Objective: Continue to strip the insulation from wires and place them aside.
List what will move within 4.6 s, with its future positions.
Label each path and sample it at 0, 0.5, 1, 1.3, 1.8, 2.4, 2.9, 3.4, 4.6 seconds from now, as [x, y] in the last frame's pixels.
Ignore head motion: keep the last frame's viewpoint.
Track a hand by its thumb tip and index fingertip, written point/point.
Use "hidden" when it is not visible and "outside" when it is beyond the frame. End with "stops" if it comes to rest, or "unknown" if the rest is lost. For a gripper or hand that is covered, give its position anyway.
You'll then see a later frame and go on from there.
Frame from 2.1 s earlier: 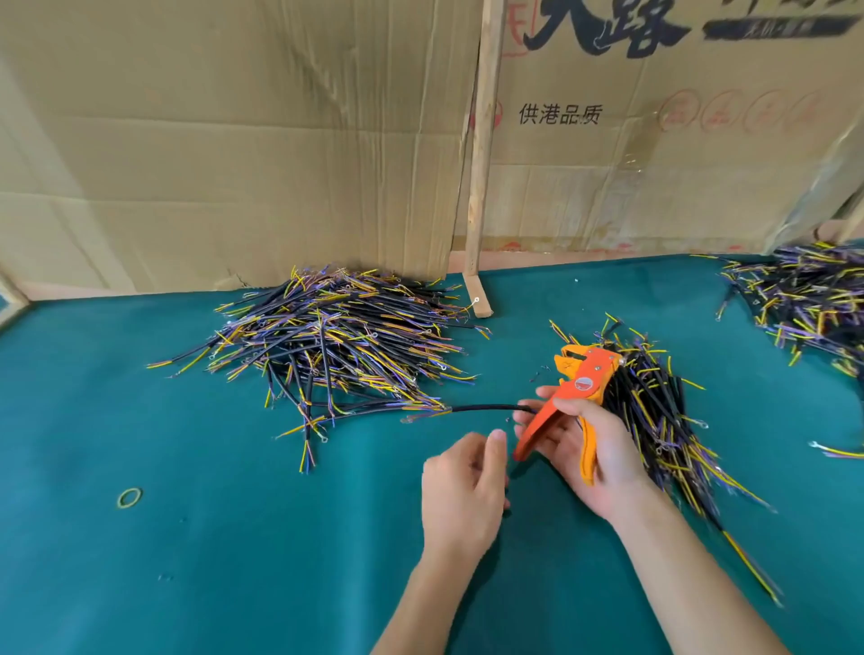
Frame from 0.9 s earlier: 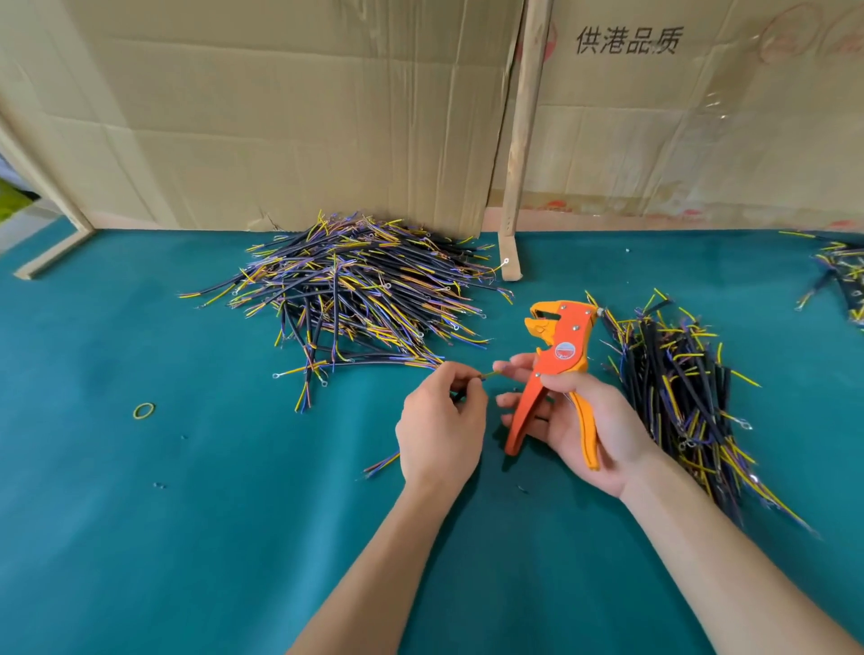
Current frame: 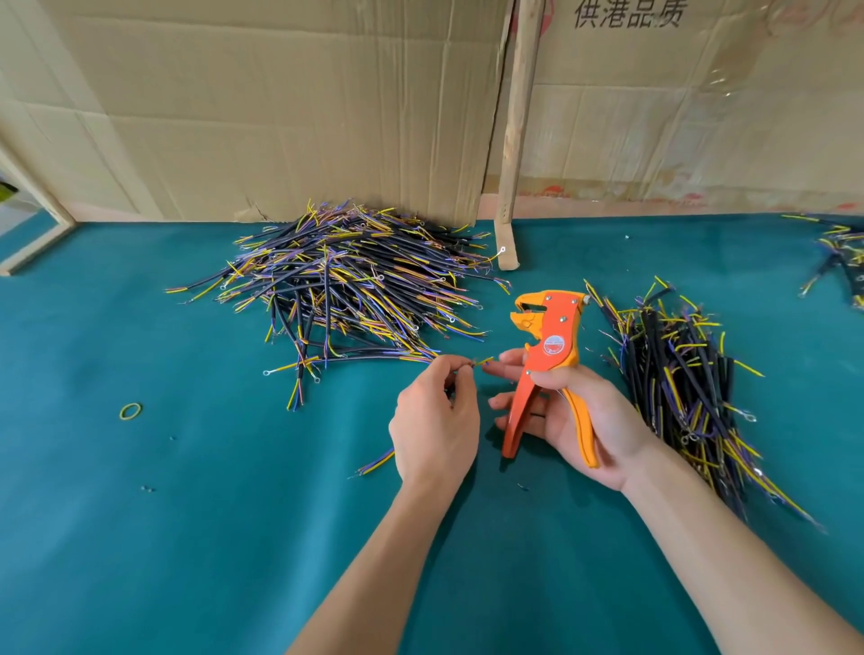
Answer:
orange wire stripper: [551, 362] [550, 362] [557, 363] [548, 367] [533, 373] [537, 370] [537, 370] [525, 377] [535, 373]
black-sleeved wire with colored ends: [429, 411] [432, 412] [435, 413] [427, 408] [416, 411] [423, 407] [427, 408] [422, 409] [401, 394]
left hand: [459, 366]/[467, 371] [474, 383]/[475, 381] [478, 389]/[473, 387] [457, 376]/[457, 378] [449, 368]/[451, 371] [467, 367]/[463, 373] [468, 372]/[467, 382] [456, 360]/[462, 372] [417, 356]/[420, 368]
right hand: [528, 377]/[499, 362] [536, 379]/[493, 370] [551, 376]/[493, 365] [529, 381]/[489, 364] [515, 390]/[478, 371] [524, 382]/[480, 370] [521, 381]/[479, 365] [507, 392]/[470, 374] [518, 390]/[482, 368]

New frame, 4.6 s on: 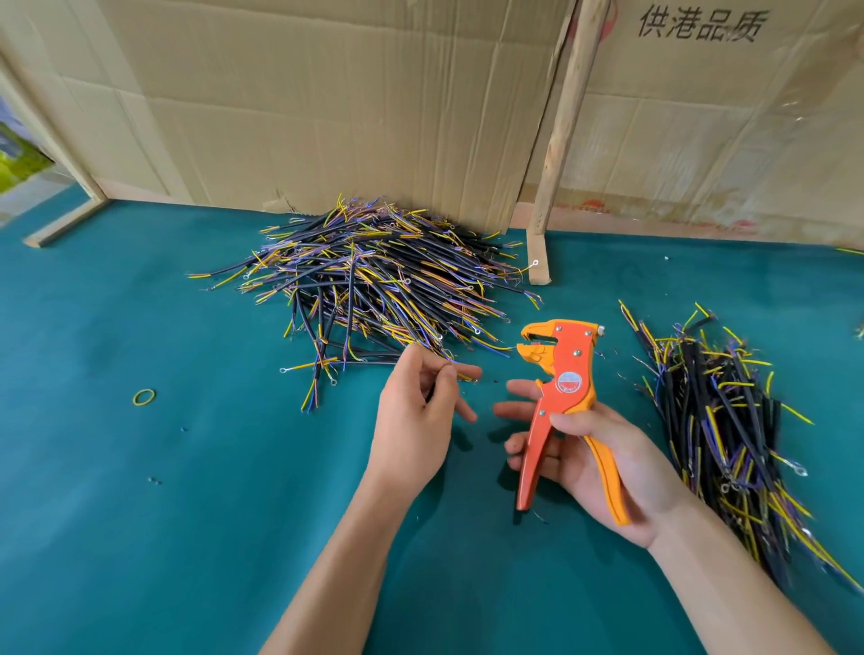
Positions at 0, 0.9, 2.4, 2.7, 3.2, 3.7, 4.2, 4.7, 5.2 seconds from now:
orange wire stripper: [567, 401] [563, 414] [558, 418] [575, 410] [564, 409] [575, 406] [576, 408] [553, 428] [556, 423]
black-sleeved wire with colored ends: [421, 408] [423, 412] [416, 421] [418, 413] [432, 423] [437, 426] [424, 412] stops
left hand: [441, 370]/[444, 383] [454, 390]/[464, 377] [460, 394]/[449, 397] [458, 388]/[451, 384] [470, 401]/[477, 399] [480, 410]/[486, 409] [464, 390]/[468, 392] stops
right hand: [548, 418]/[510, 389] [542, 419]/[503, 398] [516, 418]/[543, 452] [542, 429]/[525, 426] [539, 432]/[505, 415] [551, 430]/[506, 394] [556, 423]/[511, 398] [532, 472]/[496, 442] [518, 439]/[499, 447]

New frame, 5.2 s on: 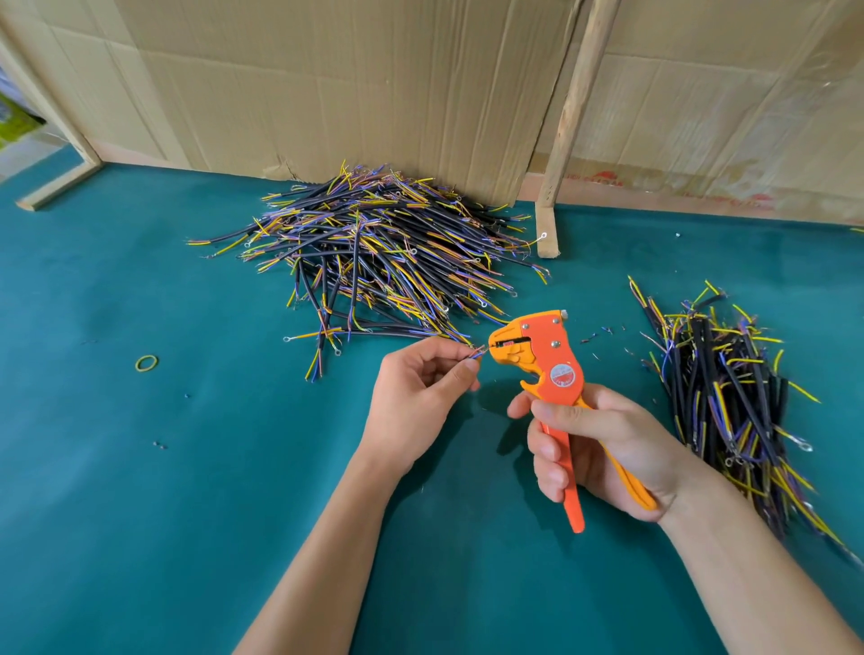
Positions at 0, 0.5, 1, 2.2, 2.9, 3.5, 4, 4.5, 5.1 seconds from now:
orange wire stripper: [564, 394] [584, 380] [580, 379] [552, 388] [565, 388] [555, 406] [554, 408] [556, 407] [577, 383]
left hand: [472, 362]/[478, 362] [472, 366]/[476, 363] [480, 376]/[488, 370] [484, 361]/[486, 373] [481, 367]/[469, 369] [478, 377]/[477, 377] [486, 382]/[465, 377] [487, 382]/[466, 379] [467, 371]/[457, 369]
right hand: [526, 409]/[505, 417] [553, 393]/[524, 387] [542, 404]/[521, 367] [519, 411]/[487, 369] [538, 411]/[500, 379] [535, 432]/[501, 413] [529, 426]/[501, 425] [525, 410]/[503, 432] [542, 398]/[511, 391]

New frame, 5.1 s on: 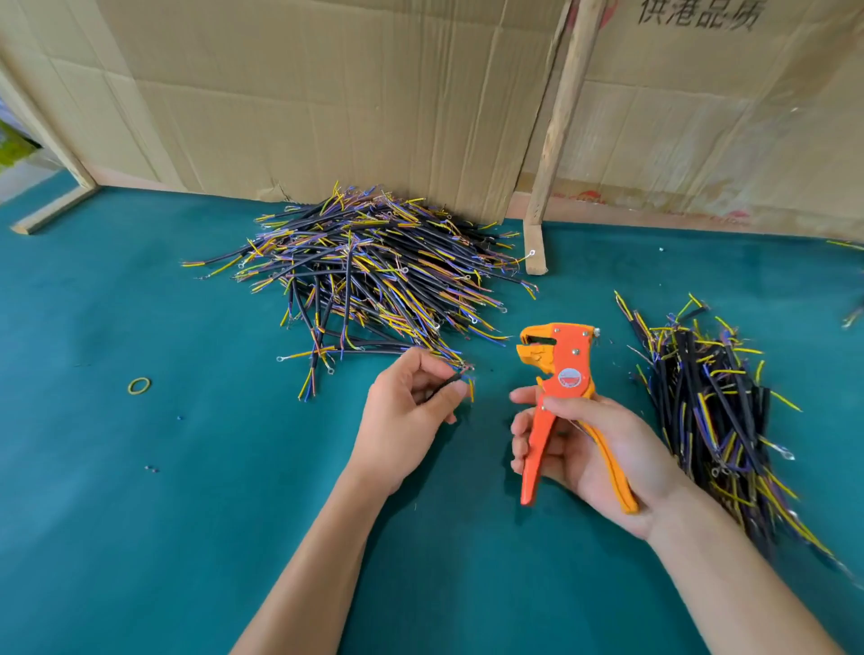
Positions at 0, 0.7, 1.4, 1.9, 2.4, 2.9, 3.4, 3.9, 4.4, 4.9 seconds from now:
orange wire stripper: [567, 397] [596, 418] [651, 380] [644, 376] [638, 376] [602, 385] [579, 388] [576, 395] [585, 389] [593, 382]
black-sleeved wire with colored ends: [416, 402] [570, 417] [786, 437] stops
black-sleeved wire with colored ends: hidden hidden hidden [450, 285] [530, 275] [481, 341] [475, 367] [490, 365] [470, 388] [472, 393]
right hand: [534, 412]/[503, 405] [548, 399]/[525, 399] [622, 372]/[604, 355] [615, 370]/[597, 354] [622, 369]/[585, 357] [601, 390]/[535, 376] [574, 397]/[516, 390] [566, 404]/[509, 399] [572, 395]/[515, 385] [581, 387]/[523, 371]

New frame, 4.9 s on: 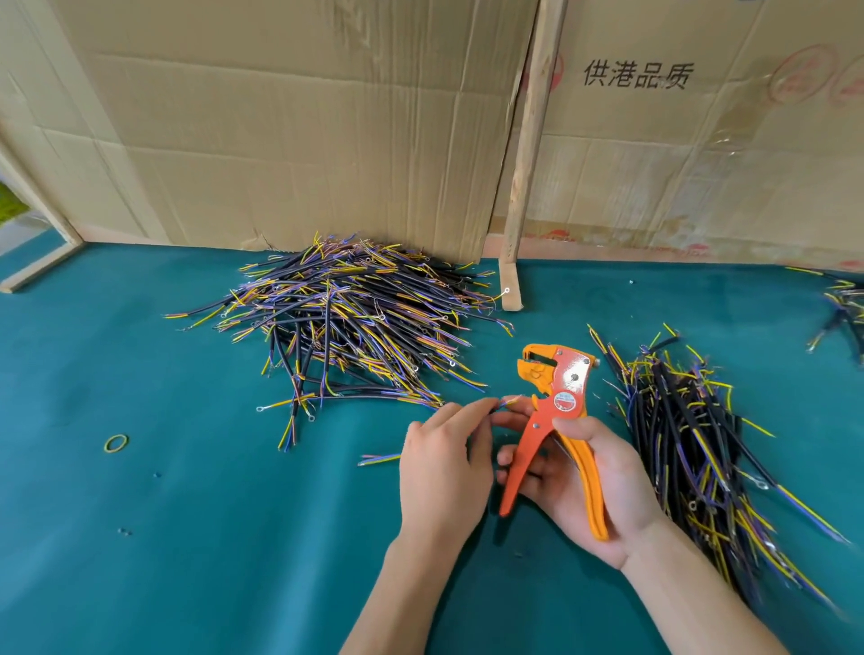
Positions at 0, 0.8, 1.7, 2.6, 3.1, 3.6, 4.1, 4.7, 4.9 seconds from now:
orange wire stripper: [560, 419] [555, 420] [551, 422] [541, 438] stops
black-sleeved wire with colored ends: [445, 435] [445, 434] [442, 436] [431, 443] [430, 444] [419, 435] [430, 458] stops
left hand: [482, 419]/[504, 403] [483, 416]/[501, 413] [478, 400]/[490, 400] [460, 398]/[466, 397] [462, 406]/[465, 393] [446, 406]/[463, 385] [455, 407]/[454, 396] [444, 410]/[458, 400] [447, 408]/[458, 400]
right hand: [546, 425]/[495, 410] [534, 422]/[495, 406] [534, 422]/[489, 407] [514, 467]/[487, 447] [508, 462]/[482, 447] [516, 453]/[484, 439] [517, 452]/[481, 442] [514, 453]/[481, 438] [507, 464]/[479, 444]

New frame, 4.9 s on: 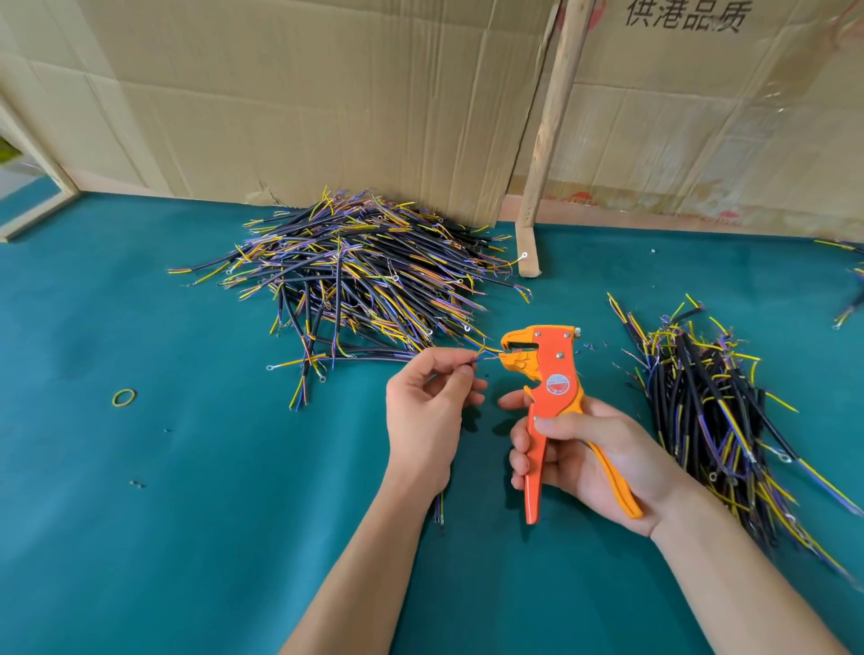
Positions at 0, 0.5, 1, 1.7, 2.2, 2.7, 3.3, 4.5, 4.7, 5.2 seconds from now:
orange wire stripper: [558, 402] [545, 407] [541, 407] [539, 406] [562, 397] [545, 404] [537, 406] [545, 399] [542, 402] [564, 399]
left hand: [463, 372]/[475, 364] [466, 371]/[478, 361] [465, 379]/[460, 356] [467, 376]/[446, 351] [456, 377]/[466, 357] [465, 368]/[481, 357] [466, 371]/[474, 371] [461, 383]/[457, 368] [460, 381]/[461, 364] [468, 379]/[484, 361]
right hand: [528, 430]/[496, 409] [517, 439]/[490, 417] [510, 438]/[489, 423] [502, 425]/[489, 421] [520, 414]/[499, 399] [516, 433]/[493, 416] [510, 439]/[489, 418] [502, 412]/[503, 416] [513, 427]/[500, 417] [543, 434]/[508, 393]

